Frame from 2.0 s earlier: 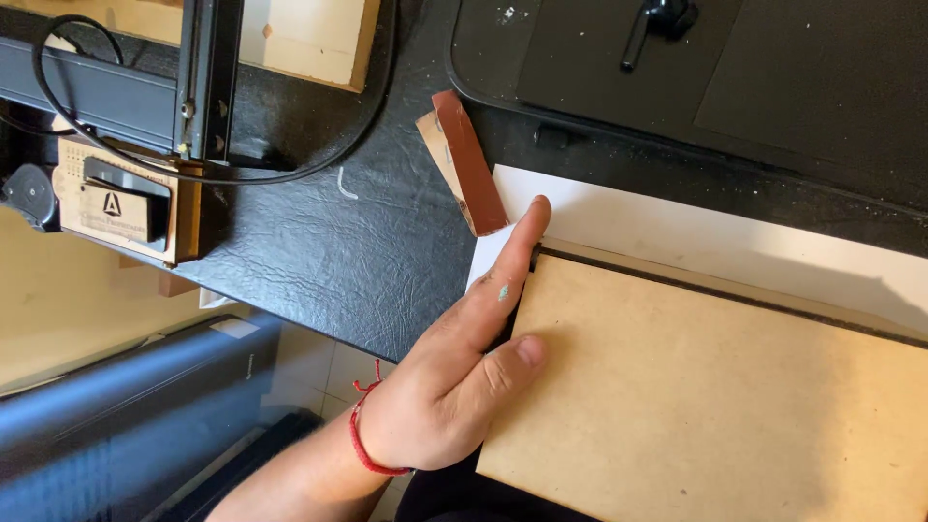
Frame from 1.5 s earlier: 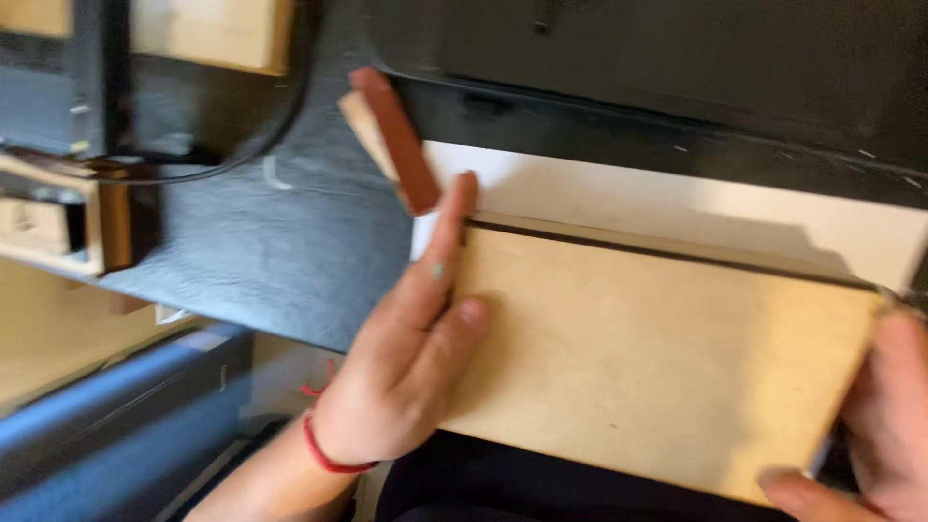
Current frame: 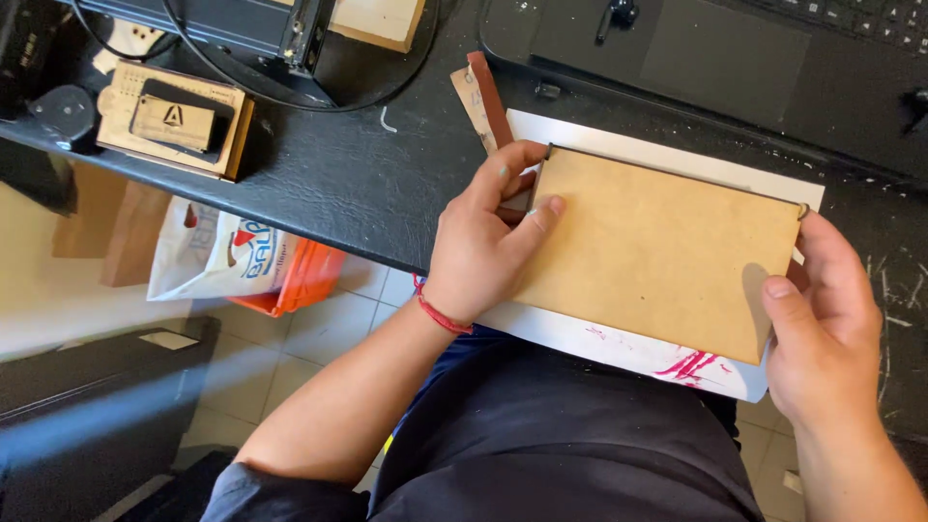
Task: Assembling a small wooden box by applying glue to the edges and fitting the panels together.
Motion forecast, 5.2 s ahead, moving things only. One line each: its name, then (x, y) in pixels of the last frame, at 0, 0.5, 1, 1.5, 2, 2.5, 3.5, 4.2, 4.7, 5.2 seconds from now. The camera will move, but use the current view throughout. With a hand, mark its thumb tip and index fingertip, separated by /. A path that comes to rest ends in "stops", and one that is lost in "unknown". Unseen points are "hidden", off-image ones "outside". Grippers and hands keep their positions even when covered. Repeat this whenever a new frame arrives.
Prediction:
small wooden box with hinged lid: (657, 255) (651, 245) (648, 259) (683, 259) (674, 221) (695, 299) (790, 301) (756, 290) (774, 299) (744, 282)
left hand: (554, 203)/(545, 156) (545, 203)/(537, 151) (517, 201)/(539, 159) (524, 203)/(555, 146) (533, 194)/(546, 113) (508, 217)/(583, 177) (792, 392)/(848, 243) (812, 378)/(886, 257) (767, 368)/(893, 257) (608, 215)/(653, 150)
right hand: (778, 287)/(807, 216) (738, 290)/(797, 207) (775, 309)/(821, 235) (816, 340)/(882, 227) (834, 292)/(863, 207) (908, 382)/(869, 279) outside (925, 386)/outside (899, 381)/outside (889, 335)/(918, 217)

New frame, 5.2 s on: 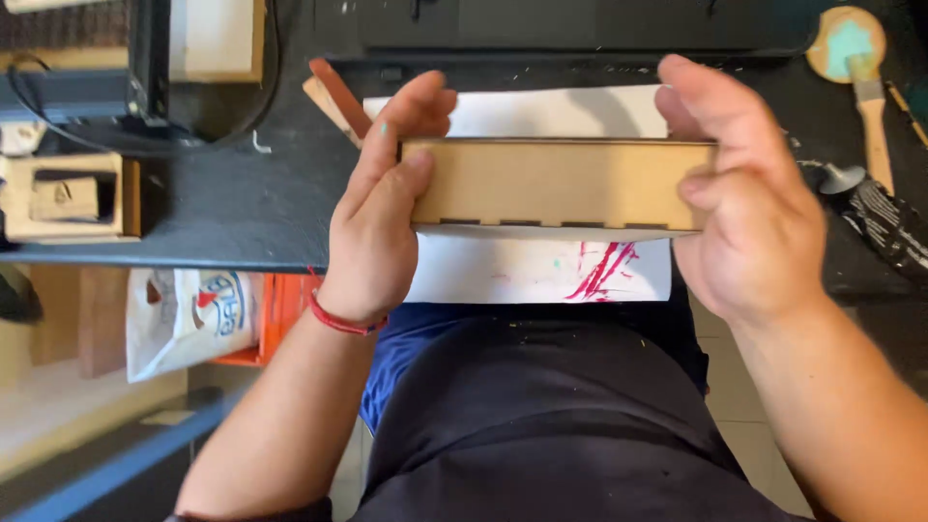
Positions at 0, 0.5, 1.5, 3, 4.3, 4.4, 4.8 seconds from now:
small wooden box with hinged lid: (558, 186) (548, 195) (560, 184) (673, 513) (556, 430) (556, 421) (550, 387)
left hand: (418, 161)/(438, 94) (412, 160)/(440, 129) (579, 226)/(603, 180) (607, 474)/(543, 247) (509, 364)/(526, 345) (508, 356)/(524, 336) (501, 310)/(512, 292)
right hand: (694, 194)/(681, 84) (696, 203)/(684, 178) (648, 241)/(661, 222) (852, 437)/(802, 336) (641, 392)/(655, 339) (639, 384)/(649, 331) (621, 384)/(672, 237)

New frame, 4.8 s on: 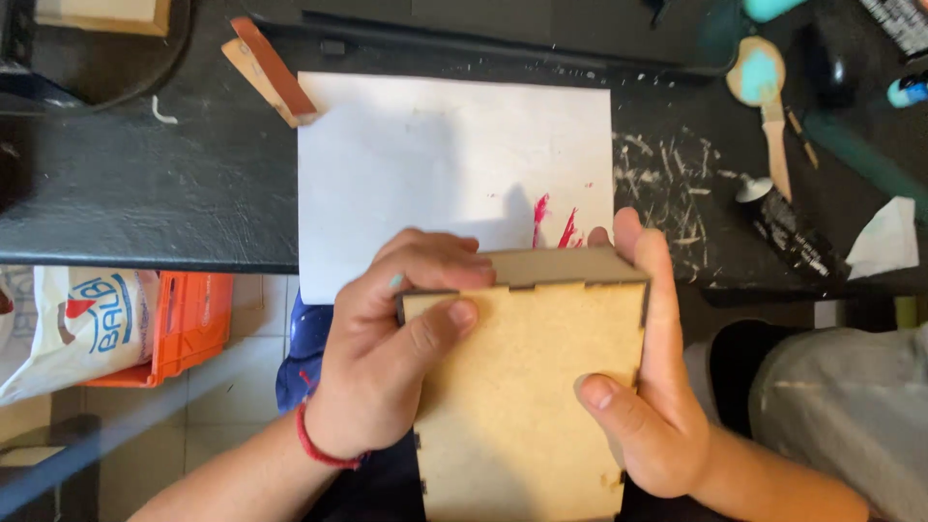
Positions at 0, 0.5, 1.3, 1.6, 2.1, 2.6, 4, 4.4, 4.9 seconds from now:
small wooden box with hinged lid: (522, 391) (470, 303) (545, 173) (540, 163) (547, 150) (535, 157) (567, 172) (531, 183) (555, 157)
left hand: (469, 307)/(481, 287) (352, 216)/(355, 190) (446, 228)/(346, 45) (464, 220)/(417, 104) (458, 207)/(455, 170) (469, 190)/(474, 187) (552, 235)/(592, 97) (445, 236)/(398, 113) (440, 202)/(426, 100)
right hand: (597, 383)/(635, 230) (604, 450)/(604, 295) (673, 228)/(692, 192) (641, 196)/(655, 176) (635, 203)/(658, 170) (625, 202)/(658, 172) (643, 206)/(660, 175) (648, 216)/(665, 177) (693, 171)/(764, 71)

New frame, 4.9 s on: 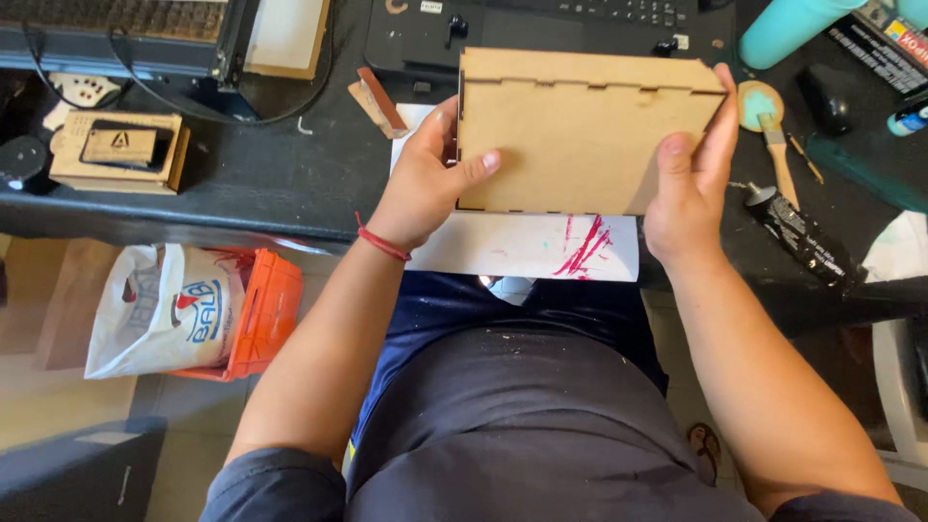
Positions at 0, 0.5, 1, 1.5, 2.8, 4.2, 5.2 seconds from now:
small wooden box with hinged lid: (580, 133) (656, 56) (555, 115) (534, 171) (564, 186) (555, 178) (569, 172)
left hand: (498, 155)/(491, 99) (643, 258)/(564, 84) (552, 194)/(609, 162) (535, 239)/(582, 213) (490, 233)/(458, 165) (475, 235)/(439, 227) (481, 187)/(439, 211)
right hand: (680, 139)/(729, 74) (695, 118)/(634, 89) (729, 146)/(704, 100) (625, 203)/(634, 165) (663, 229)/(673, 188) (610, 248)/(631, 246) (644, 202)/(635, 190)

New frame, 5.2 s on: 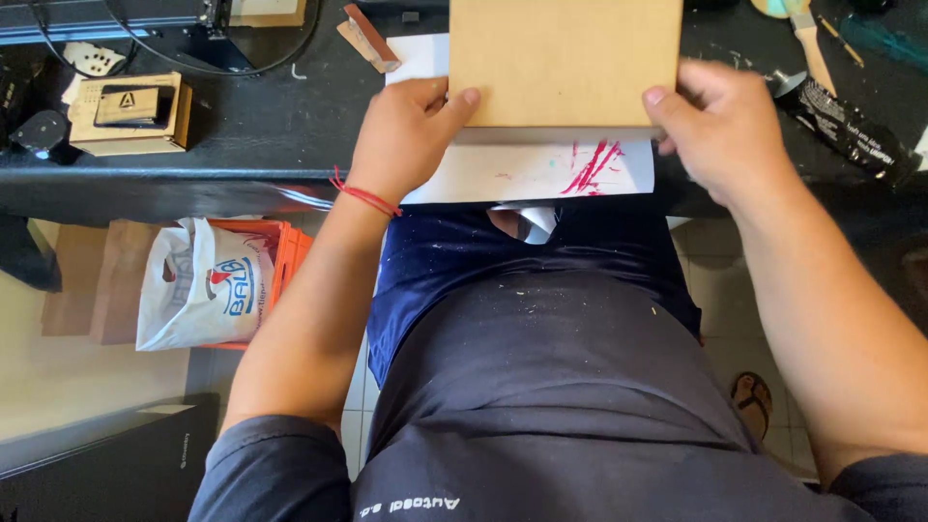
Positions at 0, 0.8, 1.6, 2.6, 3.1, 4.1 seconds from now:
left hand: (472, 96)/(431, 127) (484, 132)/(428, 8) (504, 97)/(493, 31) outside/(511, 12) outside/(529, 3) outside/(469, 6)
right hand: (650, 95)/(640, 83) (642, 124)/(712, 20) (636, 83)/(653, 26) outside/(616, 12) outside outside/(636, 3)

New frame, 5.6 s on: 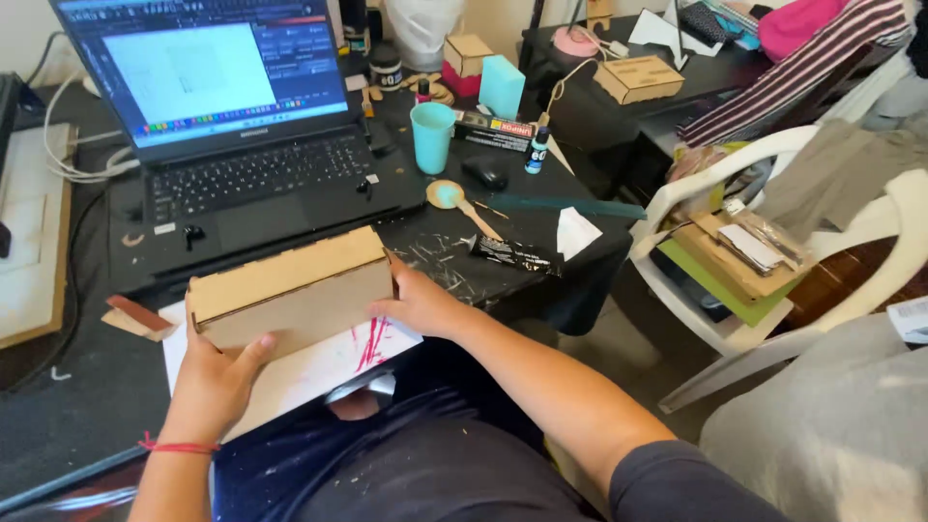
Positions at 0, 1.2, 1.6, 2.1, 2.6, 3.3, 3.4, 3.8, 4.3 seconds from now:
small wooden box with hinged lid: (293, 294) (310, 304) (306, 294) (303, 291) (317, 298) (308, 309) (306, 312) (307, 308) (315, 306)
left hand: (279, 328)/(237, 290) (259, 367)/(235, 333) (196, 244)/(176, 274) (162, 236)/(163, 280) (226, 351)/(215, 327) (260, 375)/(228, 340) (258, 375)/(230, 341) (259, 353)/(228, 327) (410, 294)/(356, 243)
right hand: (361, 309)/(367, 246) (395, 319)/(388, 298) (406, 313)/(396, 295) (403, 313)/(399, 308) (399, 314)/(392, 294) (277, 322)/(273, 296) (292, 317)/(287, 294) (362, 289)/(352, 262) (403, 315)/(393, 292)

